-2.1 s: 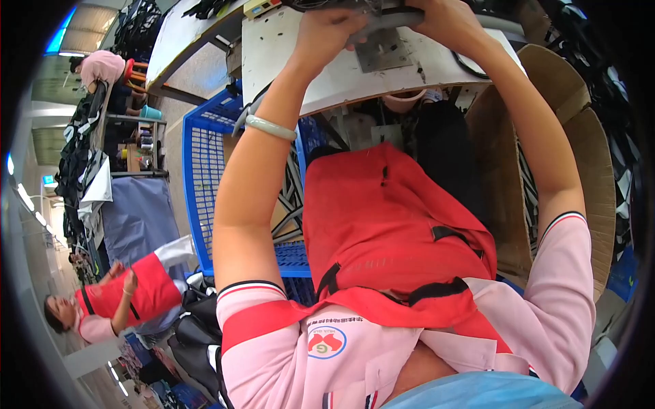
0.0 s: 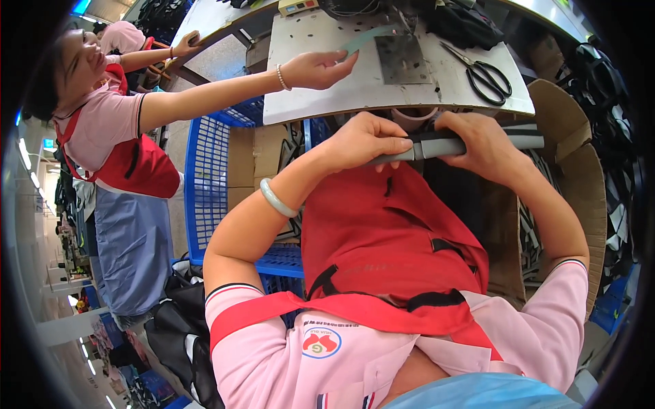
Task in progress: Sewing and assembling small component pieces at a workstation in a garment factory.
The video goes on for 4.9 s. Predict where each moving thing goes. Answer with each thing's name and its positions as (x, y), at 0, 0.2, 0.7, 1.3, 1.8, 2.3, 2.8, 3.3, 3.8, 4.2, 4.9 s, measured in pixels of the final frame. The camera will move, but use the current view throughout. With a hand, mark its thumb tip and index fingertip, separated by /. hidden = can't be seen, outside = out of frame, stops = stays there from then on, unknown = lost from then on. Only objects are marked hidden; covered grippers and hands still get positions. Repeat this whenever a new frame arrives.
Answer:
long chain of gray and black fabric strips: (404, 152) (406, 130) (409, 80) (405, 51) (396, 33) (419, 114) (396, 70) (397, 50) (381, 31) (416, 106) (404, 59)
bundle of gray and black fabric strips: (479, 143) (483, 117) (487, 79) (480, 54) (472, 40) (437, 138) (493, 82) (493, 62) (493, 61) (420, 136) (497, 72)
left hand: (409, 146)/(407, 156) (410, 124)/(406, 134) (409, 77)/(404, 78) (405, 48)/(400, 47) (389, 28)/(391, 35) (427, 84)/(421, 90) (390, 66)/(385, 63) (388, 46)/(384, 45) (370, 30)/(369, 32) (426, 82)/(419, 82) (396, 57)/(391, 53)
right hand: (448, 155)/(448, 131) (451, 133)/(448, 109) (449, 85)/(451, 64) (441, 61)/(449, 43) (439, 46)/(445, 28) (390, 144)/(384, 138) (471, 83)/(472, 46) (463, 66)/(470, 32) (466, 53)/(467, 17) (379, 146)/(376, 139) (479, 76)/(481, 37)

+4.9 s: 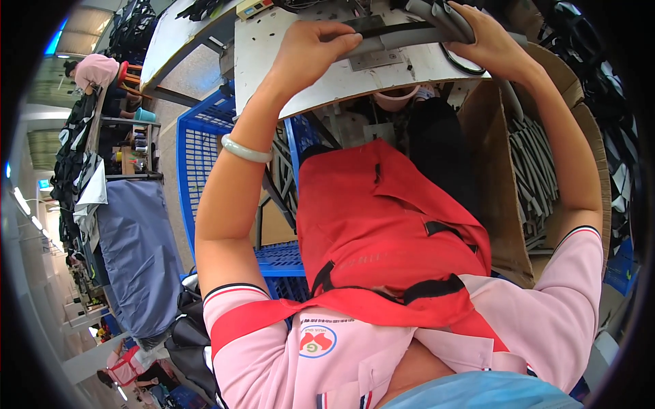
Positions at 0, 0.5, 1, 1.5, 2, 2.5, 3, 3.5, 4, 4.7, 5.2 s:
long chain of gray and black fabric strips: (368, 42) (361, 31) (370, 24) (377, 16) (285, 109) (276, 124) (283, 101) (286, 97) (333, 177) (374, 184) (395, 195)
bundle of gray and black fabric strips: (473, 39) (469, 30) (446, 10) (452, 3) (487, 40) (459, 126) (545, 148) (530, 174) hidden hidden hidden
left hand: (358, 42)/(353, 38) (351, 29)/(347, 27) (348, 20)/(347, 19) (360, 16)/(355, 14) (316, 62)/(312, 64) (313, 75)/(309, 79) (298, 76)/(296, 79) (296, 75)/(293, 80) (410, 117)/(410, 121) (396, 178)/(393, 184) (404, 186)/(398, 192)
right hand: (453, 46)/(450, 4) (442, 36)/outside (439, 16)/outside (452, 12)/outside (478, 61)/(471, 39) (441, 115)/(438, 101) (542, 130)/(539, 116) (528, 176)/(539, 158) (448, 176)/(440, 146) (435, 187)/(431, 182) (412, 208)/(392, 178)

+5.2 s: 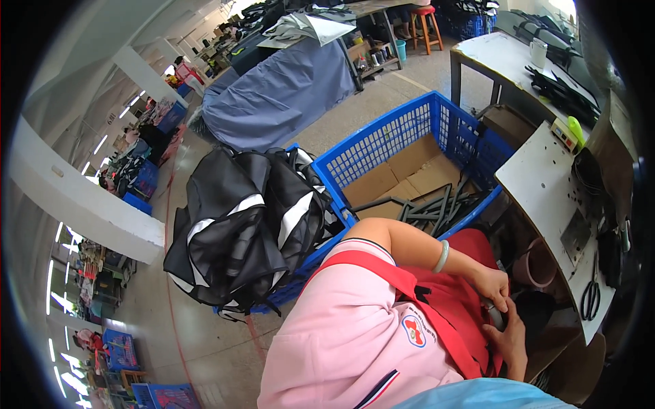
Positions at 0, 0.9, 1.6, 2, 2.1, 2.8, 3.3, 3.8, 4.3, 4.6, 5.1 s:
long chain of gray and black fabric strips: (493, 310) (515, 294) (580, 240) (584, 236) (587, 236) (548, 263) (529, 271) (579, 242) (586, 229) (582, 221) (545, 268)
bundle of gray and black fabric strips: hidden (547, 329) (598, 282) (602, 277) (605, 277) (544, 282) (575, 299) (600, 289) (605, 275) (606, 260) (534, 287)
left hand: (503, 312)/(493, 311) (522, 299)/(516, 298) (583, 236)/(580, 235) (587, 234)/(584, 229) (588, 232)/(585, 228) (578, 263)/(575, 256) (540, 269)/(531, 272) (582, 239)/(580, 234) (588, 228)/(586, 226) (588, 217)/(581, 220) (578, 262)/(570, 259)
right hand: (490, 326)/(505, 301) (536, 316)/(540, 303) (587, 266)/(595, 256) (591, 257)/(597, 250) (594, 254)/(599, 247) (526, 275)/(530, 270) (563, 286)/(575, 278) (587, 280)/(601, 266) (594, 271)/(608, 259) (598, 262)/(611, 250) (523, 277)/(525, 270)

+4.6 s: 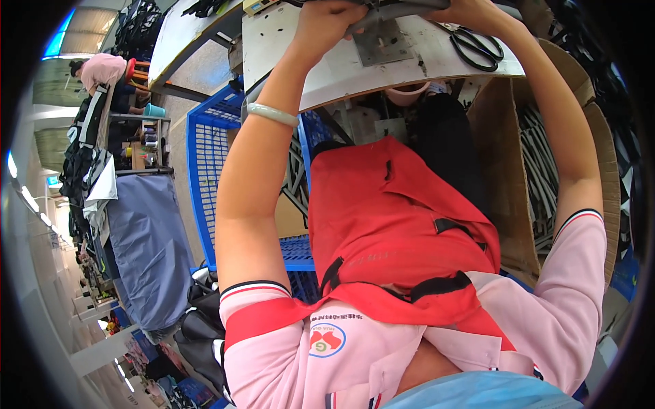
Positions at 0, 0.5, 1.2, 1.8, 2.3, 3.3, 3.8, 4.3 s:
long chain of gray and black fabric strips: (363, 20) (387, 113) (377, 36) (367, 13) (380, 104) (377, 102) (382, 34) (363, 15)
bundle of gray and black fabric strips: (440, 5) (404, 139) (474, 24) (453, 2) (396, 137) (468, 88) (472, 31) (461, 12)
left hand: (362, 10)/(363, 21) (409, 57)/(400, 65) (374, 35)/(372, 32) (364, 10)/(365, 18) (416, 54)/(412, 54) (386, 92)/(384, 84) (381, 28)/(379, 26) (363, 7)/(364, 12)
right hand: (433, 19)/outside (381, 151)/(374, 144) (447, 43)/(454, 4) (436, 18)/outside (366, 145)/(355, 139) (461, 104)/(457, 78) (446, 44)/(445, 9) (432, 24)/outside

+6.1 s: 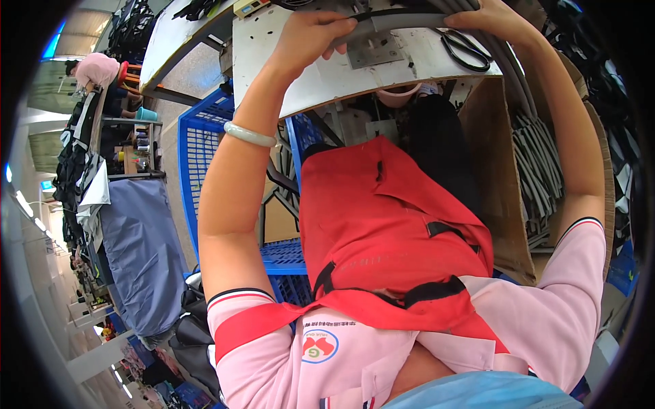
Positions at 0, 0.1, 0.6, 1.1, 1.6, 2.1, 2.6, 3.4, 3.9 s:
long chain of gray and black fabric strips: (358, 28) (353, 23) (348, 19) (338, 26) (291, 35) (271, 107) (274, 101) stops
bundle of gray and black fabric strips: (486, 33) (483, 30) (488, 35) (486, 42) (493, 39) (480, 39) (484, 44) (494, 43) (495, 61)
left hand: (351, 25)/(351, 25) (348, 18)/(349, 22) (342, 14)/(345, 18) (341, 13)/(343, 21) (303, 17)/(306, 27) (301, 65)/(300, 75) stops
right hand: (451, 27)/(454, 21) (445, 17)/(444, 10) (443, 15)/(445, 8) (447, 19)/(449, 12) (456, 14)/(456, 5) (445, 23)/(453, 18) (440, 21)/(445, 18) (448, 19)/(445, 7) (449, 34)/(452, 20)

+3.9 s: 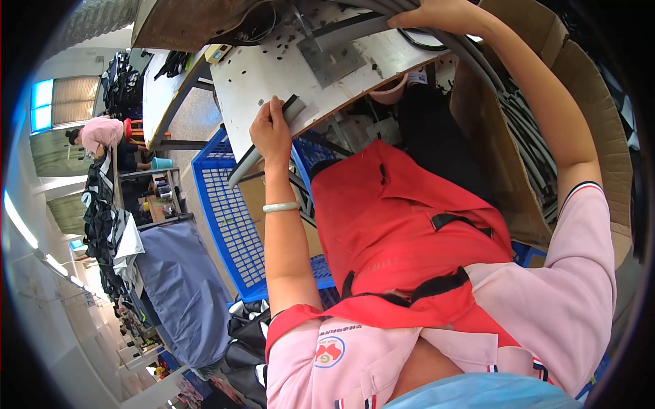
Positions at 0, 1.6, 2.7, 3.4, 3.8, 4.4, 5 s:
long chain of gray and black fabric strips: (265, 138) (264, 142) (265, 139) (264, 140) (265, 140) (264, 140) (443, 173)
bundle of gray and black fabric strips: (450, 36) (483, 0) (549, 90) (539, 131) (539, 126) (539, 126) hidden
left hand: (275, 98)/(280, 104) (276, 99)/(281, 106) (272, 98)/(275, 104) (269, 101)/(271, 108) (269, 101)/(271, 108) (270, 100)/(272, 107) (444, 157)/(445, 148)

